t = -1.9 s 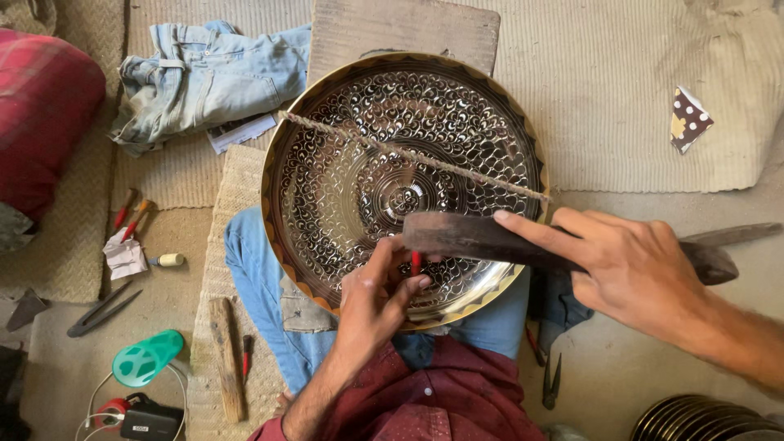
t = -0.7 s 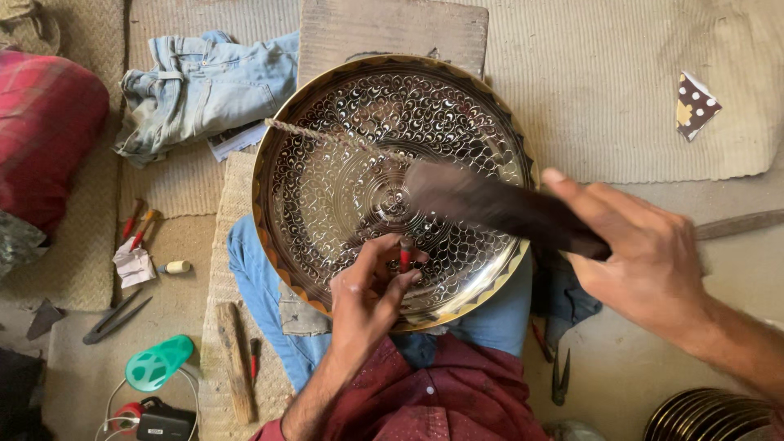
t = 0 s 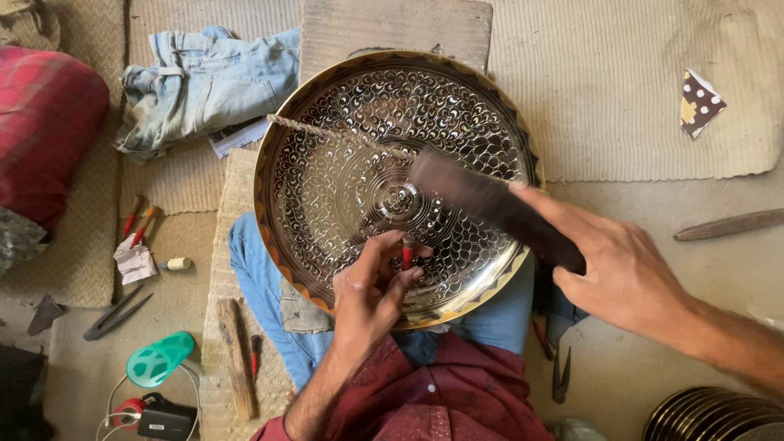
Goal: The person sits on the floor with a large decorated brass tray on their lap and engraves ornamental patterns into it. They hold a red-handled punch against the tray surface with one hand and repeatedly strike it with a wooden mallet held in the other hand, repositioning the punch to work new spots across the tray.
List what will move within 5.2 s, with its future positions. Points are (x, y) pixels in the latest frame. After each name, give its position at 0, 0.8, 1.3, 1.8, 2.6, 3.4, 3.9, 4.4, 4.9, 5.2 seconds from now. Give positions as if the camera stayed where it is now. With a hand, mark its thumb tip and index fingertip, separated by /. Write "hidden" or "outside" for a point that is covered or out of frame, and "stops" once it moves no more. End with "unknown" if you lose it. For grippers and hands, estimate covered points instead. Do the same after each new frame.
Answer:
dark wooden mallet stick: (524, 222) (525, 220) (532, 211) (526, 221) (526, 223) (525, 221) (545, 244) (541, 264) (529, 239) (539, 262)
left hand: (412, 265)/(407, 234) (411, 270)/(409, 237) (409, 267)/(401, 237) (415, 274)/(404, 240) (417, 276)/(405, 238) (413, 275)/(407, 239) (412, 270)/(407, 235) (414, 280)/(410, 239) stops
right hand: (570, 270)/(520, 180) (563, 264)/(520, 183) (562, 256)/(506, 182) (556, 275)/(516, 200) (571, 280)/(513, 205) (573, 272)/(511, 200) (565, 277)/(516, 201) (554, 289)/(530, 203) (556, 295)/(523, 207) (562, 293)/(526, 204)

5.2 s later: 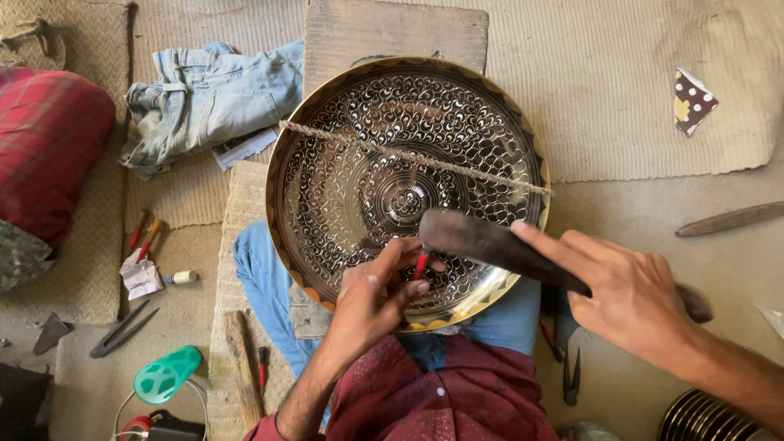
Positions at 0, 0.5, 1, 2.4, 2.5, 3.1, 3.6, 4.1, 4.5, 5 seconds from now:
red-handled metal punch: (421, 263) (423, 264) (417, 258) (443, 249) (446, 250) (436, 247) (438, 248) (442, 248) (444, 247) (431, 247)
dark wooden mallet stick: (545, 261) (535, 232) (534, 236) (541, 230) (556, 196) (534, 200) (541, 219) (537, 201) (540, 196) (564, 161)
left hand: (425, 284)/(421, 245) (423, 282)/(420, 246) (420, 278)/(416, 239) (447, 265)/(442, 229) (447, 267)/(442, 230) (443, 260)/(431, 226) (443, 259)/(435, 226) (447, 262)/(438, 227) (449, 263)/(441, 228) (442, 256)/(424, 232)
right hand: (569, 291)/(529, 204) (571, 287)/(530, 209) (567, 282)/(525, 207) (567, 266)/(533, 200) (571, 247)/(575, 154) (560, 238)/(538, 156) (573, 250)/(518, 176) (569, 250)/(541, 159) (569, 240)/(546, 152) (584, 213)/(602, 134)

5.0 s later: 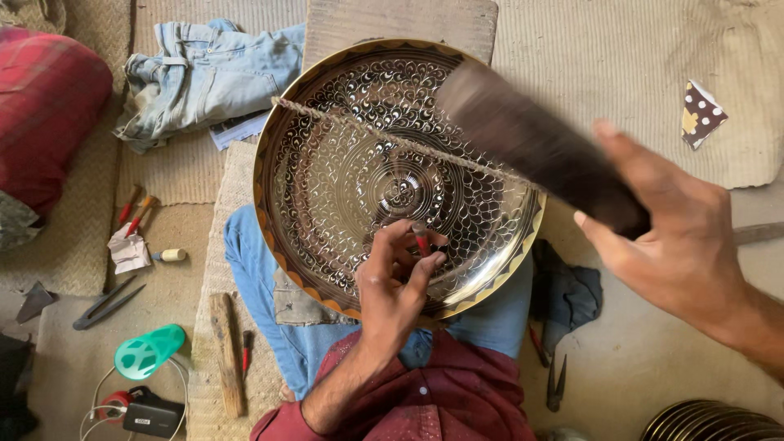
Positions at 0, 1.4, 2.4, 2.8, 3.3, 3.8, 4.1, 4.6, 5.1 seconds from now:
red-handled metal punch: (423, 243) (421, 243) (428, 242) (368, 212) (455, 204) (458, 201) (459, 204) stops
dark wooden mallet stick: (564, 163) (558, 218) (535, 187) (612, 240) (626, 276) (622, 214) (575, 224) (582, 194) (582, 190)
left hand: (434, 253)/(417, 227) (426, 251)/(418, 224) (433, 254)/(425, 222) (388, 227)/(368, 194) (458, 222)/(461, 182) (463, 218)/(466, 178) (461, 223)/(465, 185) (463, 227)/(467, 187) (466, 229)/(475, 188)
right hand: (580, 218)/(604, 136) (594, 230)/(505, 185) (574, 227)/(531, 127) (547, 274)/(576, 252) (551, 300)/(586, 287) (594, 261)/(680, 211) (610, 256)/(589, 200) (594, 248)/(610, 155) (603, 241)/(614, 164)

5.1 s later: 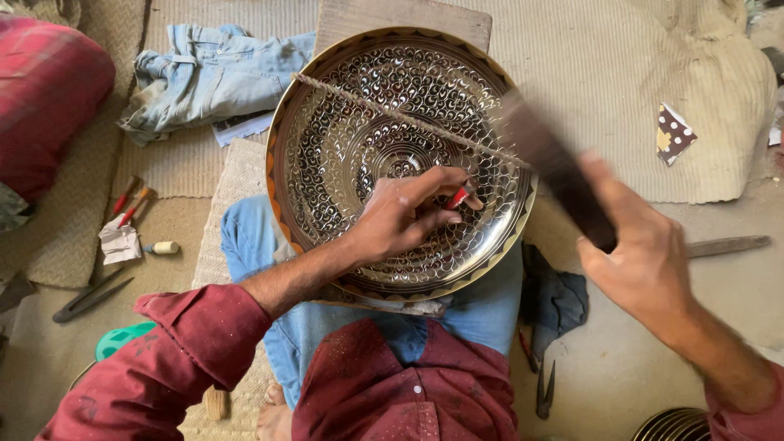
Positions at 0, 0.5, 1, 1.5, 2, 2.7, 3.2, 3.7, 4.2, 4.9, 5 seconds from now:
red-handled metal punch: (458, 197) (459, 197) (455, 189) (454, 204) (457, 204) (459, 204) (461, 202) (434, 198) (441, 210) stops
dark wooden mallet stick: (567, 184) (553, 195) (592, 162) (678, 141) (538, 202) (550, 199) (574, 185) (548, 195) (538, 212) (566, 182) (550, 221)
left hand: (459, 220)/(468, 180) (459, 218)/(469, 177) (458, 207)/(465, 169) (451, 223)/(463, 181) (452, 224)/(469, 183) (456, 225)/(469, 184) (458, 224)/(470, 186) (439, 214)/(441, 180) (441, 229)/(448, 193) stops
right hand: (587, 234)/(595, 157) (596, 231)/(579, 156) (577, 229)/(613, 131) (589, 218)/(681, 130) (564, 242)/(558, 175) (565, 248)/(576, 170) (571, 241)/(598, 159) (566, 228)/(567, 160) (574, 237)/(541, 174) (557, 248)/(581, 157) (579, 243)/(547, 182)

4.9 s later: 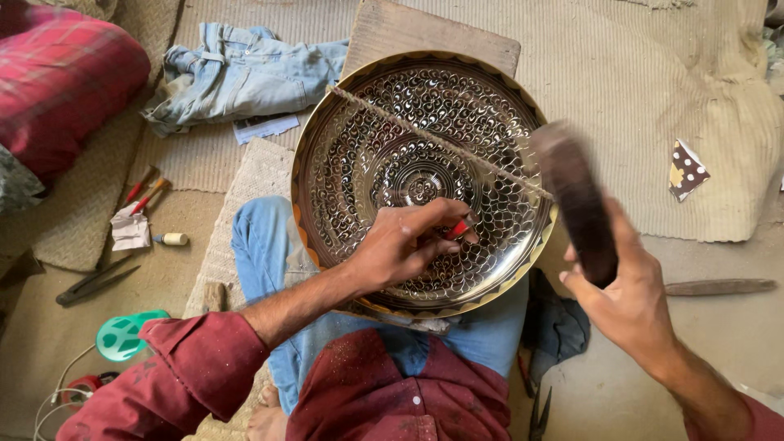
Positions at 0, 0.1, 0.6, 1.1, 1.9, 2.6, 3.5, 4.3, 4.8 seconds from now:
red-handled metal punch: (458, 229) (458, 229) (460, 229) (458, 229) (452, 234) (456, 233) (457, 234) (453, 230) (416, 229)
dark wooden mallet stick: (581, 211) (561, 247) (570, 221) (561, 243) (689, 206) (551, 241) (555, 247) (558, 246) (550, 243)
left hand: (451, 245)/(466, 210) (452, 245)/(465, 210) (448, 243)/(467, 212) (452, 243)/(468, 208) (450, 248)/(461, 219) (448, 248)/(462, 222) (454, 253)/(467, 217) (446, 238)/(462, 211) (423, 245)/(415, 210)
right hand: (567, 275)/(599, 188) (588, 271)/(562, 209) (571, 272)/(594, 188) (588, 269)/(560, 203) (588, 251)/(670, 209) (570, 279)/(567, 211) (580, 276)/(569, 212) (587, 274)/(552, 213) (573, 260)/(544, 205)

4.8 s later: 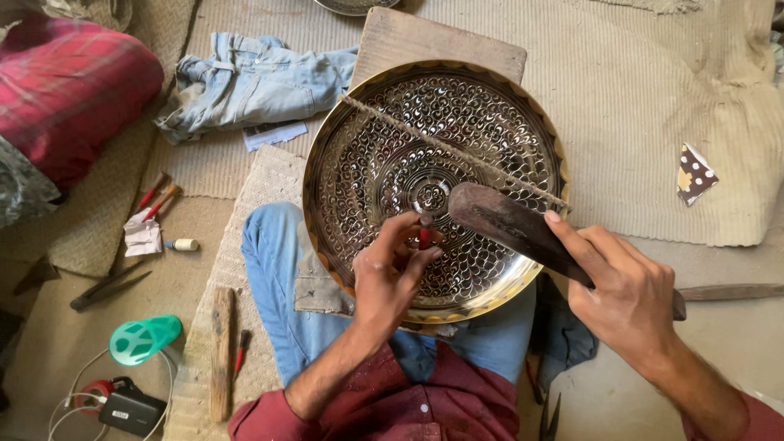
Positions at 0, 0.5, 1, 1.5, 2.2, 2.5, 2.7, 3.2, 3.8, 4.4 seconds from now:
red-handled metal punch: (424, 234) (425, 241) (422, 242) (424, 244) (427, 245) (430, 242) (423, 237) (399, 223) (504, 276) (506, 280)
dark wooden mallet stick: (557, 247) (579, 200) (547, 242) (538, 217) (556, 247) (541, 221) (536, 222) (550, 243) (625, 340) (672, 336)
left hand: (431, 250)/(422, 215) (429, 253)/(428, 222) (421, 252)/(427, 221) (421, 255)/(428, 224) (424, 254)/(432, 224) (424, 253)/(434, 222) (427, 251)/(429, 219) (414, 241)/(404, 209) (490, 292)/(530, 262) (493, 301)/(531, 266)
right hand: (581, 264)/(552, 210) (563, 265)/(634, 173) (569, 270)/(528, 199) (559, 261)/(554, 169) (586, 258)/(519, 209) (560, 259)/(551, 176) (561, 258)/(548, 180) (556, 279)/(587, 220) (558, 358)/(599, 343) (611, 350)/(647, 330)

